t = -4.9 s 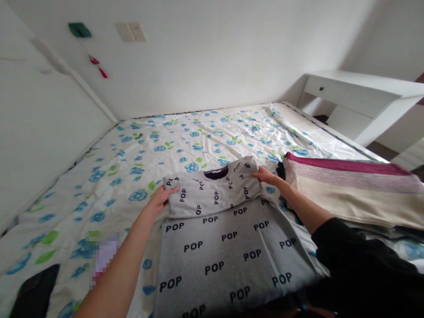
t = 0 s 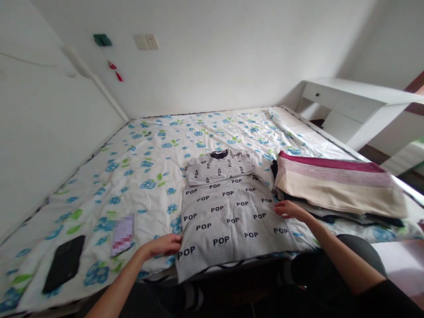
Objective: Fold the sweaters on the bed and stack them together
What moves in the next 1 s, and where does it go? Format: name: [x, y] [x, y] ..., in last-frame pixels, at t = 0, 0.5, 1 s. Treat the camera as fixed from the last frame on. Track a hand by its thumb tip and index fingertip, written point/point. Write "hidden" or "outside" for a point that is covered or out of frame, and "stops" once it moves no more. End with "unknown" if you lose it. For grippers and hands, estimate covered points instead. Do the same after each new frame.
left hand: [182, 252]/[183, 250] [180, 308]/[191, 292] [188, 272]/[181, 273]

